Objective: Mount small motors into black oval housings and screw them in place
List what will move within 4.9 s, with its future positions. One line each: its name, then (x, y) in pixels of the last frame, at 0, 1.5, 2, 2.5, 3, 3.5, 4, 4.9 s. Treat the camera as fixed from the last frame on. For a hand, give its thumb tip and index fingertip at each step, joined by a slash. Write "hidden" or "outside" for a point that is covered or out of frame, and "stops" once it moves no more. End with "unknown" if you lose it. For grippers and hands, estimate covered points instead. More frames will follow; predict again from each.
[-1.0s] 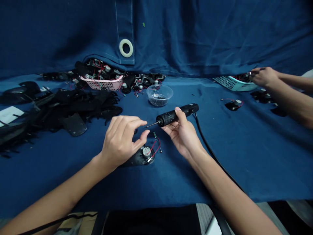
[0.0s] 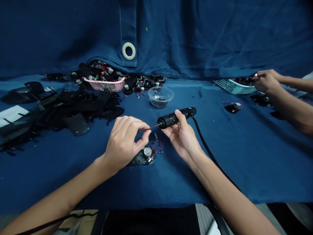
black corded electric screwdriver: (177, 117) (185, 116) (180, 118) (174, 118) (172, 118) (172, 118) (180, 109) (178, 101)
black oval housing with motor: (139, 157) (159, 151) (159, 153) (158, 154) (157, 152) stops
left hand: (146, 132)/(147, 129) (150, 159)/(155, 142) (147, 162)/(155, 142) (148, 164)/(152, 138) (151, 160)/(155, 141) (150, 161)/(155, 142) stops
right hand: (176, 110)/(169, 118) (180, 109)/(175, 115) (172, 113)/(170, 119) (166, 119)/(170, 127) (158, 161)/(155, 143) (171, 117)/(173, 120) (179, 101)/(178, 105) (171, 102)/(175, 105)

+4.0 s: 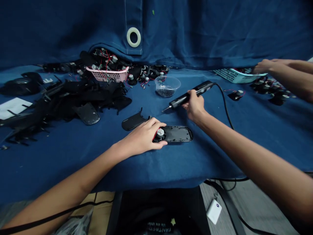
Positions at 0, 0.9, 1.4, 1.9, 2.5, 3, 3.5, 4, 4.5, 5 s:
black corded electric screwdriver: (191, 95) (201, 81) (199, 80) (182, 72) (191, 76) (187, 90) (193, 85) (192, 85) (195, 87) (192, 85)
left hand: (166, 144)/(168, 127) (167, 143)/(167, 126) (167, 143)/(167, 126) (167, 143)/(165, 124) (167, 143)/(165, 127) (167, 143)/(164, 127) (168, 143)/(163, 130) stops
right hand: (189, 88)/(188, 93) (189, 84)/(192, 88) (185, 87)/(184, 85) (159, 106)/(170, 86) (160, 110)/(172, 92) (174, 104)/(168, 90) (182, 107)/(166, 86) (181, 102)/(171, 83) (178, 109)/(157, 94) (178, 109)/(160, 89)

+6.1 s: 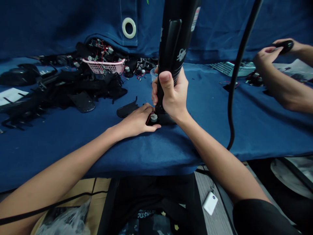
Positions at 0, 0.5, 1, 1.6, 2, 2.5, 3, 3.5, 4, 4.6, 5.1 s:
right hand: (155, 85)/(145, 72) (168, 75)/(148, 72) (170, 76)/(154, 68) (163, 75)/(154, 67) (164, 74)/(152, 69) (165, 75)/(151, 70) (164, 78)/(149, 71) (164, 80)/(148, 75) (165, 77)/(152, 69) (160, 78)/(147, 79) (155, 81)/(147, 84)

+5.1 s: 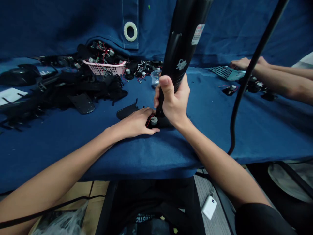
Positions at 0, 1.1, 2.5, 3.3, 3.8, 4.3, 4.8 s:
black corded electric screwdriver: (179, 55) (177, 59) (192, 85) (181, 98) stops
black oval housing with motor: (164, 122) (165, 120) (160, 123) (143, 94) (145, 98) (150, 83) (190, 18)
left hand: (159, 131)/(155, 119) (159, 130)/(155, 118) (155, 130)/(161, 114) (148, 103)/(143, 94) (147, 107)/(145, 98) (149, 101)/(143, 89) (149, 107)/(146, 93)
right hand: (157, 85)/(148, 88) (154, 85)/(157, 72) (177, 90)/(178, 97) (156, 107)/(151, 96) (157, 107)/(151, 100) (166, 101)/(161, 98) (197, 74)/(193, 74)

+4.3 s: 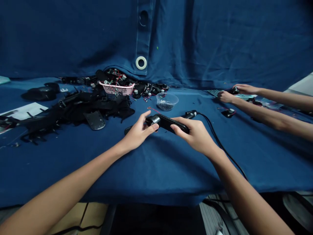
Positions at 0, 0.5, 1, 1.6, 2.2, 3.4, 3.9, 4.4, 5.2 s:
black oval housing with motor: (166, 123) (195, 88) (175, 87) (167, 85) (172, 86) stops
black oval housing with motor: (228, 113) (228, 113) (228, 113) (228, 113) (224, 114) (172, 140) (169, 149) (170, 145) (167, 143)
left hand: (158, 124)/(151, 112) (156, 129)/(153, 115) (155, 134)/(158, 122) (155, 137)/(160, 124) (149, 128)/(149, 117) (175, 153)/(170, 139) (167, 147)/(171, 143) (170, 132)/(169, 121) (166, 150)/(164, 137)
right hand: (173, 126)/(168, 122) (199, 104)/(195, 102) (176, 94)/(177, 91) (168, 92)/(171, 87) (215, 109)/(223, 111) (169, 141)/(171, 139) (171, 147)/(170, 142) (173, 136)/(172, 136) (187, 146)/(183, 138)

